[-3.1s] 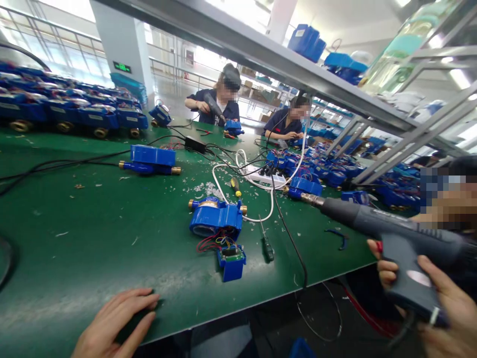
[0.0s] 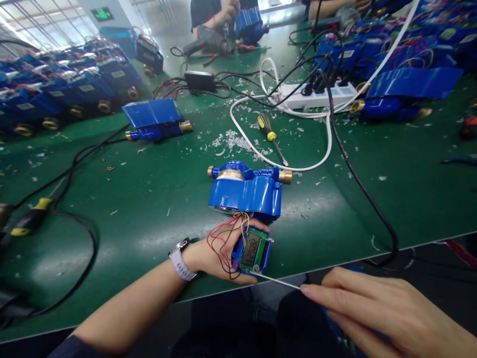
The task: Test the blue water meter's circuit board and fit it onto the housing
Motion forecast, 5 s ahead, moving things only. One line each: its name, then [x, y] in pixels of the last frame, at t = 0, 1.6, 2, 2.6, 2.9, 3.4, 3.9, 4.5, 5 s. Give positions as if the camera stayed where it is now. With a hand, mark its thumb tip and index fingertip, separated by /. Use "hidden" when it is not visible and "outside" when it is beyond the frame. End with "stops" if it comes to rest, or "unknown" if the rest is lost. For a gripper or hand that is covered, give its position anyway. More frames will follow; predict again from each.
green-handled screwdriver: [317, 294] hidden [305, 293] [303, 310] [304, 308] [289, 305] [296, 327] outside [304, 349]
left hand: [255, 287]/[265, 230] [257, 292]/[267, 236] [255, 278]/[266, 237] [255, 280]/[262, 237] [255, 280]/[261, 237] [252, 288]/[260, 235] [249, 279]/[257, 235] [250, 292]/[260, 236] [249, 298]/[258, 233]

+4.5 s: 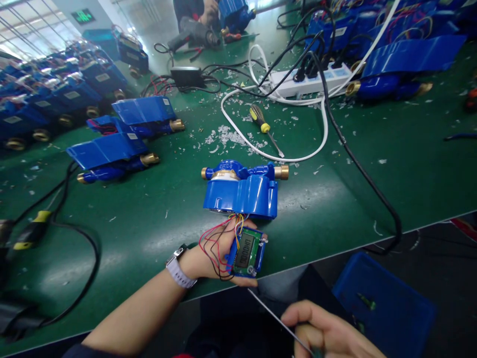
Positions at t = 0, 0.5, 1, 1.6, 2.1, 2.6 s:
green-handled screwdriver: [311, 351] [308, 341] [306, 331] [300, 305] stops

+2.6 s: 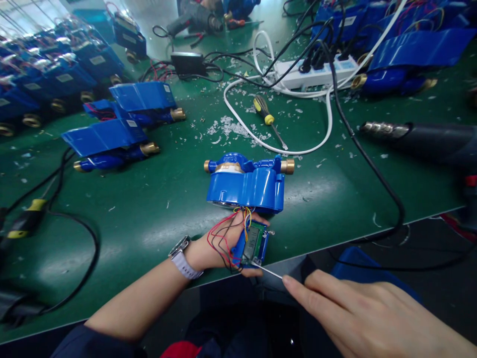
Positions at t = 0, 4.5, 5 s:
green-handled screwdriver: [304, 289] [291, 286] hidden
right hand: [337, 304]/[286, 282] [300, 292]/[265, 265] [292, 295]/[248, 254]

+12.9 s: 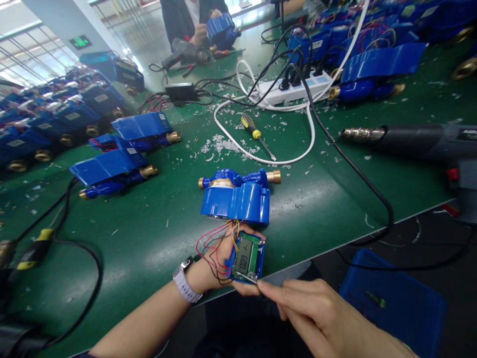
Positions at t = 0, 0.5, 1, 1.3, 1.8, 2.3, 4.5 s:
LCD circuit board in blue casing: hidden [246, 257] [246, 259] [244, 258] [244, 261] [246, 261] [237, 272]
right hand: [291, 302]/[251, 290] [286, 304]/[248, 285] [291, 297]/[253, 287] [296, 303]/[254, 288] [288, 305]/[248, 290] [300, 303]/[260, 294] unknown

